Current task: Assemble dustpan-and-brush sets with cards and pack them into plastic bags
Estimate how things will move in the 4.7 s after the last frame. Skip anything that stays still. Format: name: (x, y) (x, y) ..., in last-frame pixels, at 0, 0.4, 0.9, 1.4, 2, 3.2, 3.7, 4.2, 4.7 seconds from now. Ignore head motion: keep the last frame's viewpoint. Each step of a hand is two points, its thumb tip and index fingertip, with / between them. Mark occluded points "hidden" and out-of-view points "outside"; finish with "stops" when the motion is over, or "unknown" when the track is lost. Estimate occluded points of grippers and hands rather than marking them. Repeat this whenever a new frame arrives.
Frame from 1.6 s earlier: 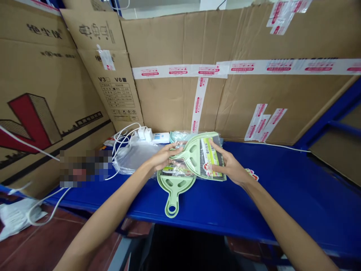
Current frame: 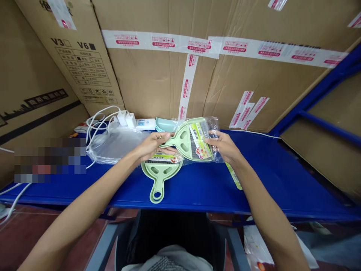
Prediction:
green dustpan and brush set: (192, 140) (223, 124) (228, 135) stops
green dustpan and brush set: (161, 168) (161, 168) (161, 168) (161, 168) (167, 170) (211, 135) (208, 142) (211, 150) (221, 145)
clear plastic bag: (202, 139) (226, 123) (229, 134) stops
clear plastic bag: (116, 145) (116, 145) (116, 145) (116, 145) (116, 145) hidden (170, 188) (184, 182) (185, 197)
left hand: (173, 135)/(179, 135) (167, 127)/(175, 131) (168, 128)/(173, 136) (166, 128)/(165, 135) (160, 201)/(159, 205) unknown
right hand: (202, 140)/(205, 133) (232, 123)/(231, 114) (227, 126)/(222, 126) (223, 118)/(221, 118) (179, 151)/(178, 152) (218, 128)/(218, 128) (219, 133)/(218, 129) (217, 142)/(214, 137) (226, 137)/(225, 135)

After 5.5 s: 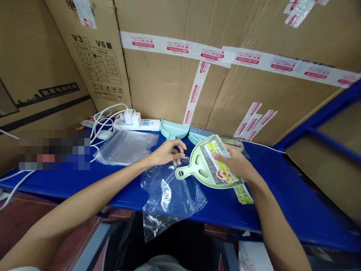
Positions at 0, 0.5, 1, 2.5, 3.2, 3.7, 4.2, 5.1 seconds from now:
green dustpan and brush set: (210, 163) (192, 174) (200, 158) (200, 147) (204, 152) (203, 152) (205, 157) (259, 133)
clear plastic bag: (169, 196) (166, 195) (177, 161) (187, 148) (198, 155) (207, 158) (212, 161) (260, 130)
left hand: (188, 156)/(185, 150) (184, 151)/(183, 147) (169, 123)/(171, 126) (179, 139)/(188, 140) (181, 141)/(188, 150) (179, 140)/(186, 143) (181, 144)/(189, 148) (183, 148)/(190, 140)
right hand: (210, 155)/(211, 152) (194, 164)/(195, 158) (207, 150)/(208, 148) (206, 158)/(214, 133) (218, 143)/(212, 139) (224, 145)/(224, 136) (231, 139)/(227, 143) (257, 118)/(252, 120)

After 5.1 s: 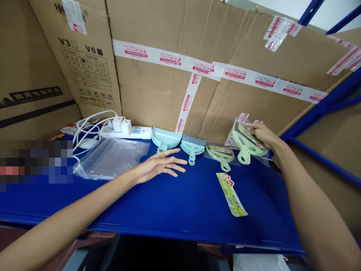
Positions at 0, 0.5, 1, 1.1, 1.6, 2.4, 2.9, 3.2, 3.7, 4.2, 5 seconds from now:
green dustpan and brush set: (247, 142) (220, 153) stops
clear plastic bag: (248, 139) (220, 151) (220, 151) (221, 150) (225, 152) stops
light blue dustpan: (166, 138) (166, 138) (166, 138) (167, 139) (166, 138) (179, 183) (163, 189) (164, 182) (159, 183) stops
light blue hand brush: (193, 145) (193, 145) (193, 145) (193, 145) (193, 145) (193, 145) (193, 145) (193, 145) (193, 145) (193, 145) (193, 128)
left hand: (175, 159)/(182, 150) (177, 163)/(184, 153) (157, 144)/(162, 144) (162, 150)/(164, 147) (163, 154)/(161, 153) (176, 241)/(186, 238) (149, 248)/(160, 242) (147, 190)/(157, 180) (157, 176)/(166, 171) (156, 176)/(165, 173) (145, 142)/(144, 147)
right hand: (245, 128)/(241, 129) (217, 142)/(215, 142) (223, 167)/(225, 162) (223, 166)/(225, 162) (209, 152)/(208, 156) (203, 167)/(196, 161) (214, 183)/(209, 174) (211, 186)/(204, 175) (224, 182)/(226, 183) (206, 164)/(204, 161) (201, 147)/(202, 151)

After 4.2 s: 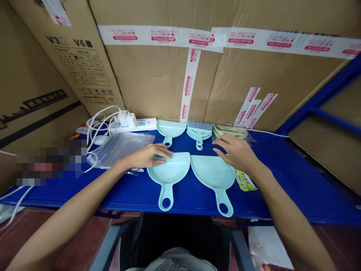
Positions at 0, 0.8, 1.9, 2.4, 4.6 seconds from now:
light blue hand brush: (199, 131) (196, 112) (168, 167) (168, 166) (164, 167)
light blue hand brush: hidden (193, 118) (220, 176) (214, 172) (208, 173)
left hand: (166, 163)/(174, 160) (150, 132)/(151, 137) (156, 185)/(174, 177) (154, 188)/(173, 181) (150, 187)/(162, 185)
right hand: (214, 148)/(212, 145) (206, 130)/(207, 134) (228, 209)/(219, 200) (229, 194)/(208, 181) unknown

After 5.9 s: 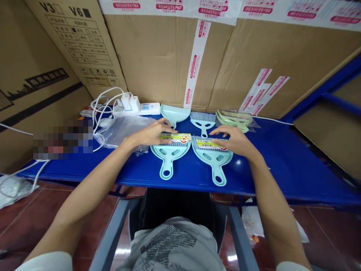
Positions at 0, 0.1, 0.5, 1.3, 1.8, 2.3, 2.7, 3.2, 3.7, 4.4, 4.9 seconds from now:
yellow-green label card: (210, 145) (211, 144) (211, 144) (211, 144) (212, 144) (204, 144) (203, 142) (204, 143) (207, 143) stops
left hand: (172, 143)/(179, 134) (171, 143)/(178, 134) (171, 138)/(178, 130) (174, 129)/(176, 130) (177, 143)/(180, 138) (175, 134)/(179, 127) (179, 136)/(181, 134) (180, 140)/(187, 140) (173, 139)/(189, 140) (180, 141)/(187, 131) (182, 142)/(187, 137)
right hand: (213, 140)/(211, 136) (210, 146)/(207, 139) (212, 138)/(208, 133) (215, 129)/(203, 129) (212, 147)/(209, 140) (194, 147)/(189, 145) (193, 140)/(187, 139) (196, 135)/(189, 131) (211, 124)/(208, 124) (197, 144)/(187, 146) (197, 143)/(186, 133)

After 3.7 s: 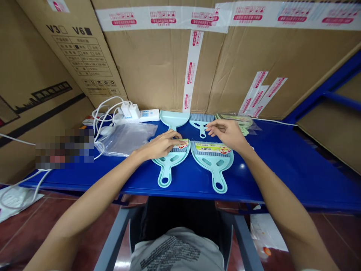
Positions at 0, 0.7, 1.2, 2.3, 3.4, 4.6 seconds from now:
light blue dustpan: (170, 157) (170, 157) (170, 157) (167, 152) (253, 125) (181, 137)
light blue hand brush: (170, 156) (170, 156) (170, 156) (167, 152) (253, 124) (182, 137)
yellow-green label card: (180, 145) (176, 144) (177, 145) (170, 146) (269, 127) (194, 132)
clear plastic bag: (126, 139) (126, 139) (126, 139) (126, 139) hidden (160, 150)
left hand: (171, 144)/(188, 145) (179, 146)/(185, 136) (180, 147)/(185, 142) (166, 182)/(167, 182) unknown
right hand: (208, 128)/(206, 128) (196, 149)/(185, 151) (195, 147)/(184, 137) (195, 135)/(191, 135) (259, 123)/(258, 114) (188, 129)/(193, 121)

